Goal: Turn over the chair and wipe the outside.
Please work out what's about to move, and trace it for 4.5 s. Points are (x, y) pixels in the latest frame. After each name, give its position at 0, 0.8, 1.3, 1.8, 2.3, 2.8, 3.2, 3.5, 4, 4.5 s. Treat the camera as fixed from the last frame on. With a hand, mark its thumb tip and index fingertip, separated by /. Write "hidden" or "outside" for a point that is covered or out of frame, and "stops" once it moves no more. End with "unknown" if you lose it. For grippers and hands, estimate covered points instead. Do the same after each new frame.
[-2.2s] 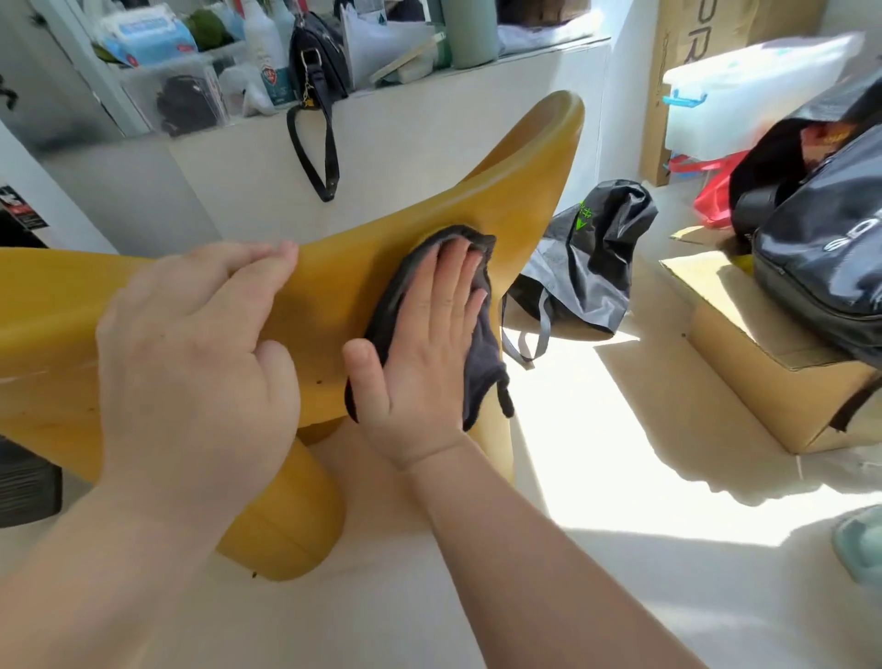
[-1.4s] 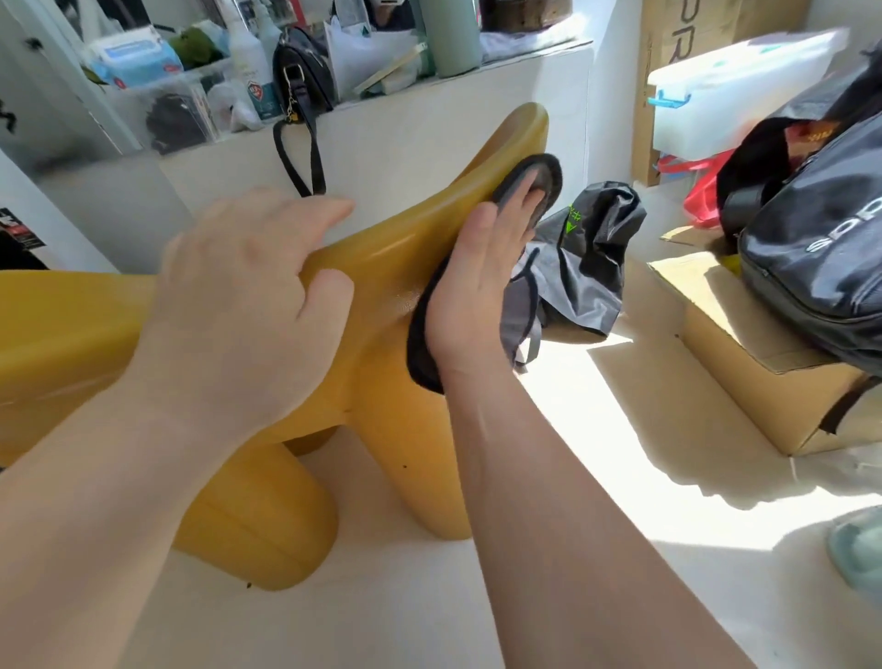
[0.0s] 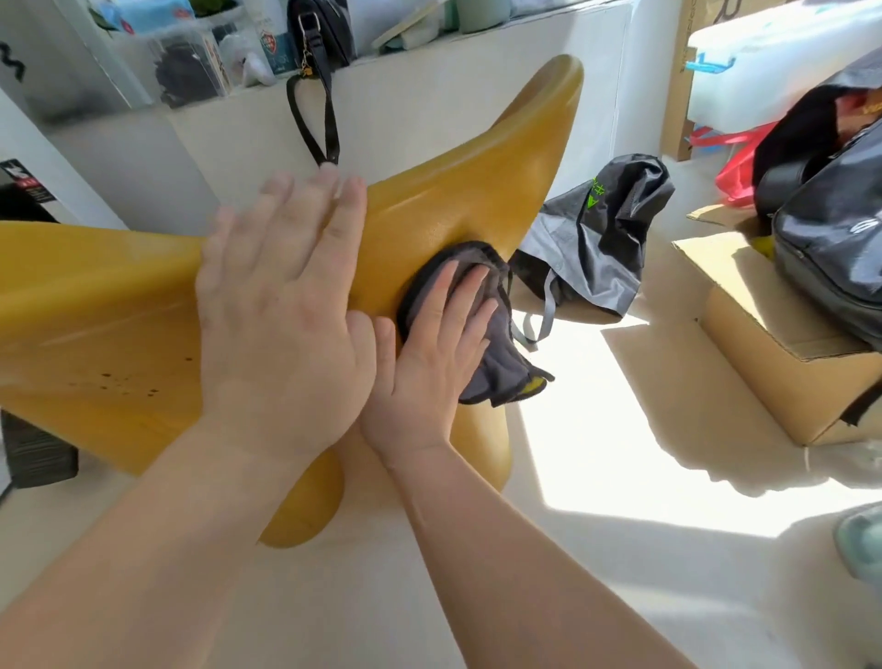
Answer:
grey and yellow cleaning cloth: (469, 324) (395, 343) (392, 354) (359, 354) (311, 351) (308, 363) (339, 369) (291, 368) (271, 360) (324, 400)
left hand: (339, 300)/(337, 179) (67, 404)/outside (125, 424)/(1, 321) (114, 419)/(5, 319) (77, 421)/outside outside outside outside outside outside
right hand: (392, 311)/(463, 266) (346, 347)/(371, 271) (350, 361)/(354, 293) (312, 365)/(314, 289) (255, 375)/(254, 293) (270, 389)/(227, 329) (327, 379)/(249, 365) (282, 361)/(193, 368) (266, 368)/(178, 365) (319, 396)/(249, 407)

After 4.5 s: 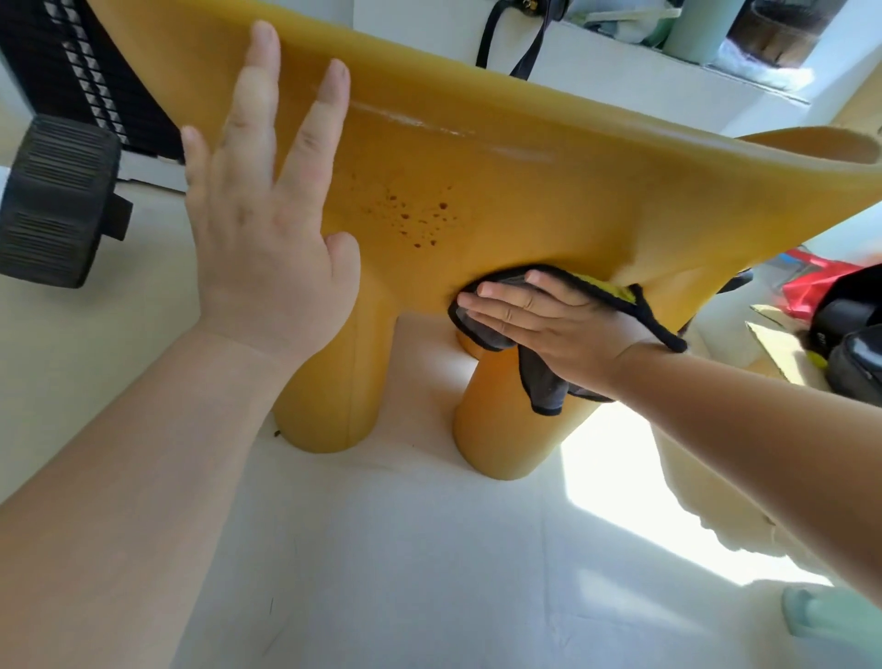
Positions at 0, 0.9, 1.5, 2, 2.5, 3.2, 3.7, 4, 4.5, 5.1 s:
grey and yellow cleaning cloth: (554, 328) (518, 308) (458, 278) (493, 256) (547, 223) (552, 244) (543, 253) (512, 304) (445, 290) (556, 261)
left hand: (315, 214)/(322, 57) (277, 215)/(280, 66) (227, 198)/(222, 37) (223, 184)/(219, 32) (215, 39)/outside (444, 94)/(380, 54) (242, 157)/(273, 5) (240, 153)/(274, 8) (260, 156)/(278, 7) (256, 177)/(278, 2)
right hand: (532, 322)/(475, 304) (493, 300)/(431, 272) (406, 254)/(354, 245) unknown

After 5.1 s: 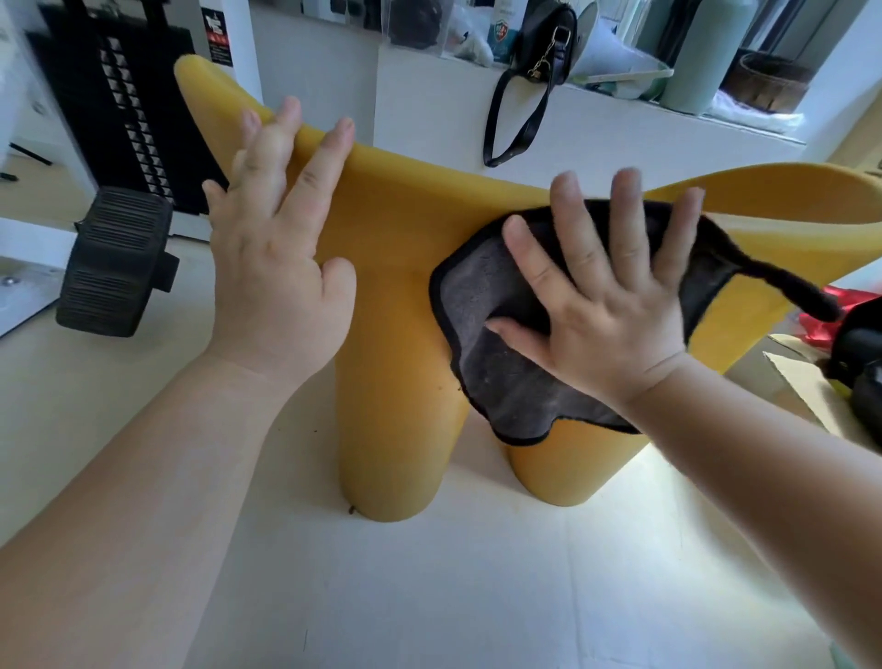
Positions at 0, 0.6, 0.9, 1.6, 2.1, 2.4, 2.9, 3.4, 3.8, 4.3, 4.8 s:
grey and yellow cleaning cloth: (572, 314) (451, 381) (444, 401) (452, 422) (467, 422) (462, 436) (453, 430) (448, 359) (499, 302) (576, 308) (500, 307)
left hand: (315, 254)/(339, 124) (409, 356)/(382, 385) (401, 355)/(392, 380) (384, 370)/(341, 329) (381, 344)/(344, 302) (364, 341)/(340, 307) (353, 349)/(352, 304) (281, 235)/(218, 146) (228, 205)/(253, 81) (273, 168)/(293, 114) (359, 165)/(339, 148)
right hand: (504, 295)/(524, 208) (442, 361)/(436, 303) (438, 379)/(472, 330) (412, 387)/(479, 369) (449, 376)/(483, 366) (460, 384)/(491, 384) (449, 376)/(492, 373) (390, 368)/(434, 280) (451, 314)/(428, 222) (539, 319)/(509, 241) (460, 344)/(423, 232)

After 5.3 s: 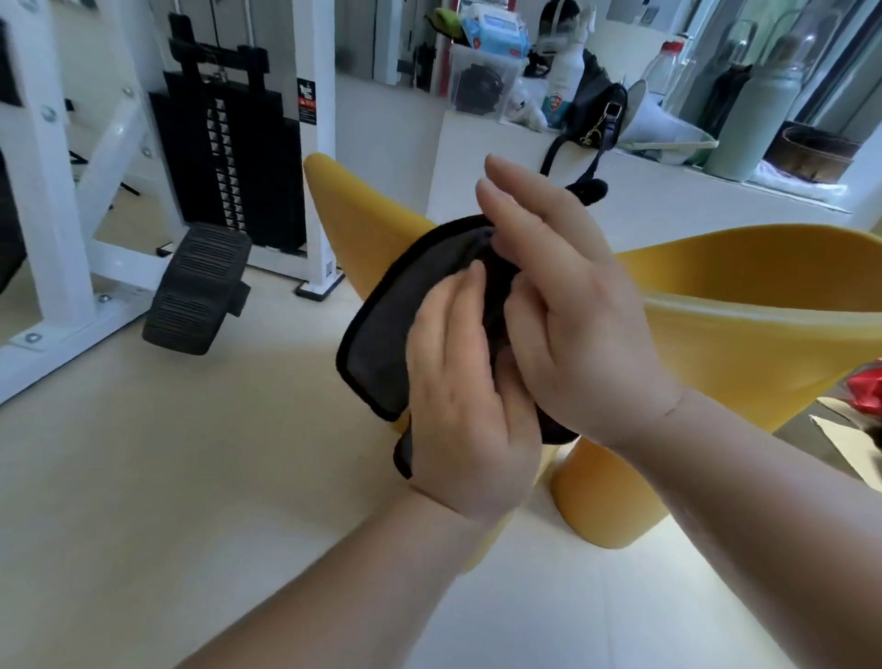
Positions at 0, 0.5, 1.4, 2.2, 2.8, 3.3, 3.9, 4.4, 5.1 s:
grey and yellow cleaning cloth: (448, 324) (427, 295) (380, 286) (368, 273) (360, 276) (343, 231) (350, 213) (354, 203) (414, 327)
left hand: (498, 349)/(476, 285) (436, 223)/(342, 206) (411, 233)/(347, 209) (382, 233)/(320, 202) (351, 223)/(352, 188) (346, 174)/(381, 154) (359, 141)/(295, 129) (351, 134)/(313, 114) (424, 249)/(369, 225)
right hand: (527, 265)/(494, 189) (478, 248)/(472, 188) (406, 238)/(415, 189) (370, 281)/(386, 180) (378, 284)/(382, 192) (332, 253)/(357, 177) (326, 246)/(391, 198) (321, 241)/(361, 161) (520, 261)/(556, 299)

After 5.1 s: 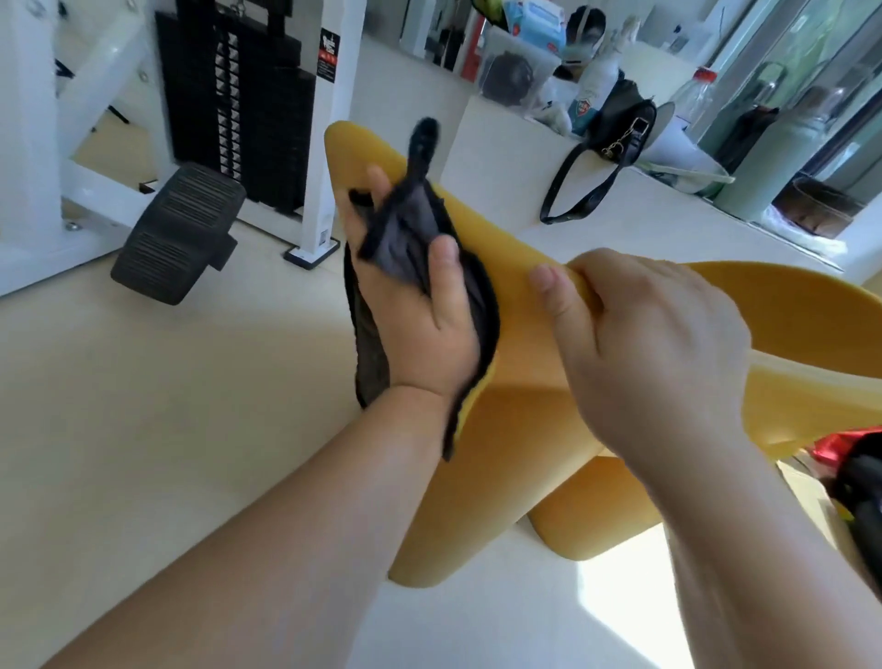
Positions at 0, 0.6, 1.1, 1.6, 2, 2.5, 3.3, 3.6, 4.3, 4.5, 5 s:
grey and yellow cleaning cloth: (418, 310) (496, 438) (556, 471) (615, 504) (656, 498) (737, 490) (729, 473) (727, 461) (682, 485) (767, 478) (678, 525)
left hand: (446, 226)/(385, 192) (573, 459)/(571, 385) (592, 484)/(617, 431) (613, 515)/(620, 462) (660, 480)/(686, 471) (750, 440)/(803, 422) (767, 448)/(836, 410) (759, 435)/(791, 413) (769, 422)/(791, 415) (851, 447)/(803, 410) (791, 477)/(819, 437)
right hand: (554, 255)/(577, 305) (793, 339)/(716, 324) (671, 520)/(624, 522) (651, 507)/(635, 508) (700, 498)/(686, 492) (756, 467)/(742, 466) (755, 449)/(744, 439) (749, 447)/(737, 468) (725, 451)/(686, 448) (806, 465)/(750, 445) (704, 476)/(677, 486)

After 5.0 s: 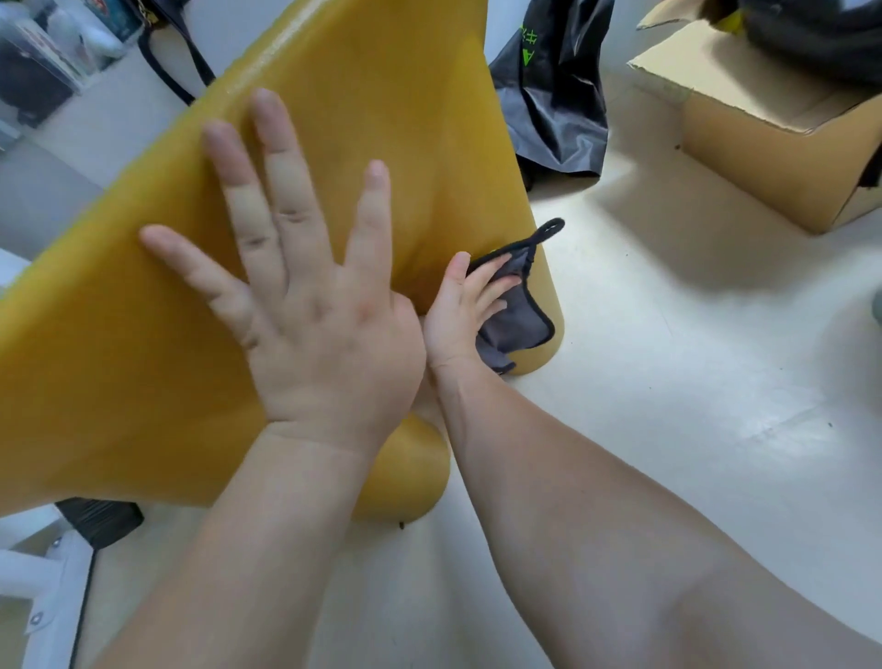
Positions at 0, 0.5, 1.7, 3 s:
grey and yellow cleaning cloth: (507, 303) (519, 304) (501, 265) (494, 237)
left hand: (373, 263)/(368, 172) (382, 288)/(376, 221) (371, 285)/(375, 219) (374, 280)/(392, 238)
right hand: (460, 254)/(495, 258) (441, 281)/(495, 257) (423, 225)/(476, 192) (408, 207)/(454, 158)

